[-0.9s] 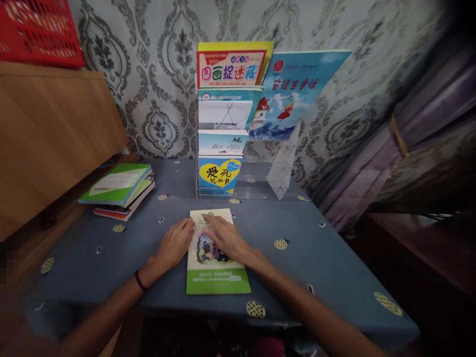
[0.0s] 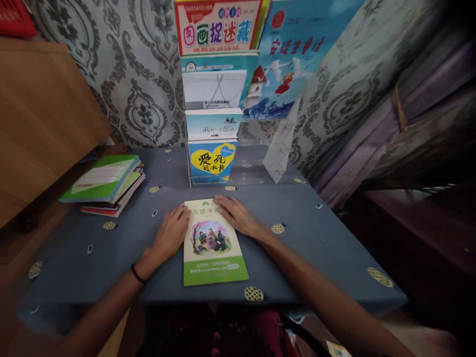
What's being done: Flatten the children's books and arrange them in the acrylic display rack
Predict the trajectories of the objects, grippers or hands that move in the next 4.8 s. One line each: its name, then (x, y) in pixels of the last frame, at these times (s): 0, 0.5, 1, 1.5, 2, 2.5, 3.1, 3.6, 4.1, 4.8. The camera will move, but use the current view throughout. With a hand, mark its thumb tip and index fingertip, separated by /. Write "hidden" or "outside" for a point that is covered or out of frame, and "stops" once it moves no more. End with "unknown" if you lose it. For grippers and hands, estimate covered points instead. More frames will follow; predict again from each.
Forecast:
cream and green children's book: (212, 238) (211, 236) (209, 237) (203, 236) (200, 236) (176, 240) (167, 241) (171, 240) (173, 235) (174, 233)
left hand: (188, 219)/(194, 214) (207, 211)/(213, 204) (207, 211)/(212, 204) (188, 214)/(189, 208) (187, 214)/(189, 206) (180, 219)/(182, 209) (183, 217)/(188, 207) (189, 224)/(191, 208) (197, 245)/(194, 221) (197, 244)/(196, 229)
right hand: (219, 209)/(211, 200) (227, 234)/(214, 221) (243, 288)/(224, 275) (221, 285)/(198, 269) (231, 278)/(220, 249) (187, 320)/(181, 291) (191, 250)/(181, 234) (198, 210)/(189, 206) (208, 207)/(201, 213) (215, 216)/(208, 221)

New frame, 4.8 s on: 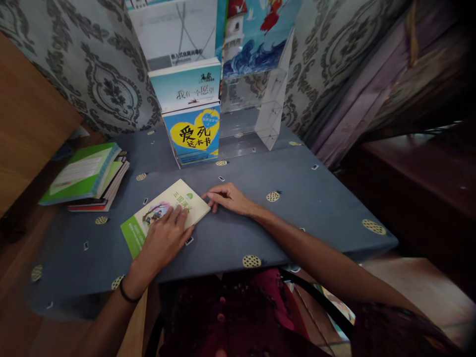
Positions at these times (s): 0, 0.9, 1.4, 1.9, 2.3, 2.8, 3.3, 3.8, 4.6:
cream and green children's book: (165, 219) (175, 212) (178, 212) (174, 214) (174, 213) (173, 213) (186, 211) (193, 210) (191, 207)
left hand: (191, 225)/(189, 211) (173, 226)/(171, 207) (158, 223)/(149, 208) (151, 251)/(148, 234) (150, 250)/(149, 237) (149, 250)/(148, 238) (202, 265)/(206, 250) (189, 208)/(192, 202) (201, 191)/(208, 183)
right hand: (204, 195)/(200, 201) (189, 203)/(182, 201) (179, 205)/(172, 195) (179, 205)/(173, 195) (189, 202)/(188, 188) (202, 239)/(195, 219) (205, 185)/(200, 183) (179, 182)/(177, 178) (221, 179)/(213, 174)

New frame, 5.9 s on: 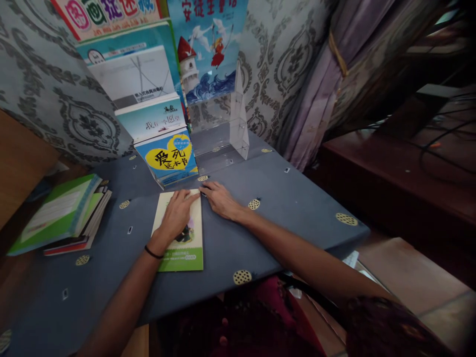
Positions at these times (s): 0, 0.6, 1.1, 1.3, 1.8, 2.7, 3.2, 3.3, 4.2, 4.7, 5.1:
left hand: (188, 201)/(199, 194) (190, 204)/(203, 196) (185, 212)/(202, 203) (185, 212)/(202, 203) (184, 213)/(202, 207) (185, 219)/(202, 215) (184, 222)/(203, 217) (185, 222)/(202, 216) (188, 227)/(204, 225) (185, 235)/(203, 230) (188, 237)/(204, 231)
right hand: (208, 196)/(195, 190) (208, 197)/(192, 192) (208, 198)/(194, 197) (208, 199)/(193, 197) (209, 201)/(193, 199) (211, 206)/(194, 205) (210, 210)/(193, 211) (210, 212)/(192, 211) (210, 218)/(194, 221) (210, 218)/(193, 221) (210, 225)/(194, 227)

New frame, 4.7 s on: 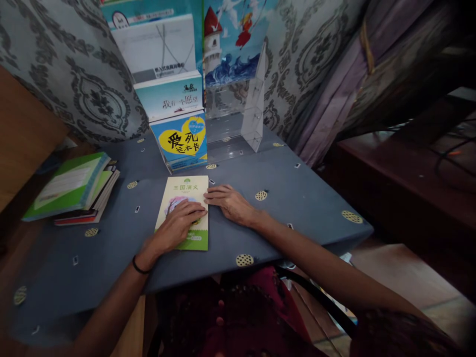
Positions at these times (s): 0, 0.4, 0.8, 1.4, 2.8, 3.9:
right hand: (217, 204)/(201, 205) (217, 211)/(201, 211) (218, 210)/(202, 212) (216, 206)/(198, 207) (214, 206)/(199, 211) (214, 210)/(200, 217)

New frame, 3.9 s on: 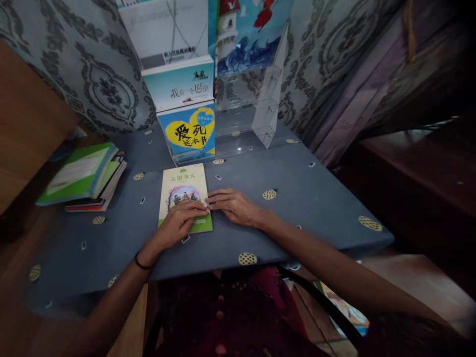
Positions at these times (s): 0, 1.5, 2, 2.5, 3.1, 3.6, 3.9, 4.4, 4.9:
left hand: (196, 213)/(211, 215) (201, 231)/(215, 228) (204, 227)/(213, 222) (204, 230)/(213, 224) (199, 234)/(210, 226) (193, 238)/(203, 228) (192, 239)/(200, 230) (181, 239)/(188, 230) (173, 239)/(179, 232)
right hand: (219, 206)/(204, 212) (220, 219)/(204, 223) (218, 213)/(203, 215) (220, 214)/(204, 216) (219, 217)/(205, 223) stops

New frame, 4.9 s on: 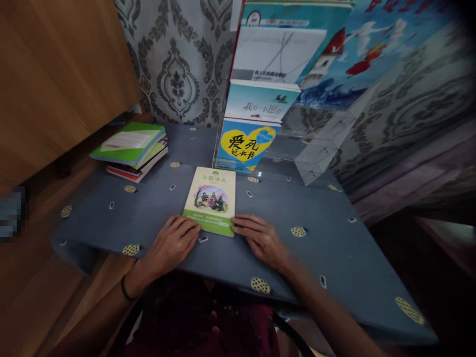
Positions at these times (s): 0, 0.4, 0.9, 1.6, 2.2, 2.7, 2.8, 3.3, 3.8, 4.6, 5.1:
cream and green children's book: (211, 198) (210, 198) (208, 198) (208, 195) (211, 200) (210, 199) (209, 201) (211, 202) (209, 207) (219, 211) (242, 213)
left hand: (197, 233)/(203, 229) (190, 232)/(196, 227) (186, 237)/(193, 234) (185, 233)/(193, 232) (185, 233)/(195, 225) (186, 234)/(196, 224) (186, 235)/(197, 226) (198, 198)/(199, 185) (197, 195)/(191, 184) (203, 205)/(199, 188) (213, 198)/(209, 182)
right hand: (244, 232)/(228, 231) (232, 239)/(214, 230) (181, 249)/(174, 217) (185, 224)/(178, 215) (193, 185)/(191, 176) (217, 184)/(215, 176) (224, 186)/(222, 177) (220, 219)/(218, 200) (220, 230)/(218, 207) (240, 212)/(235, 192) (285, 219)/(261, 204)

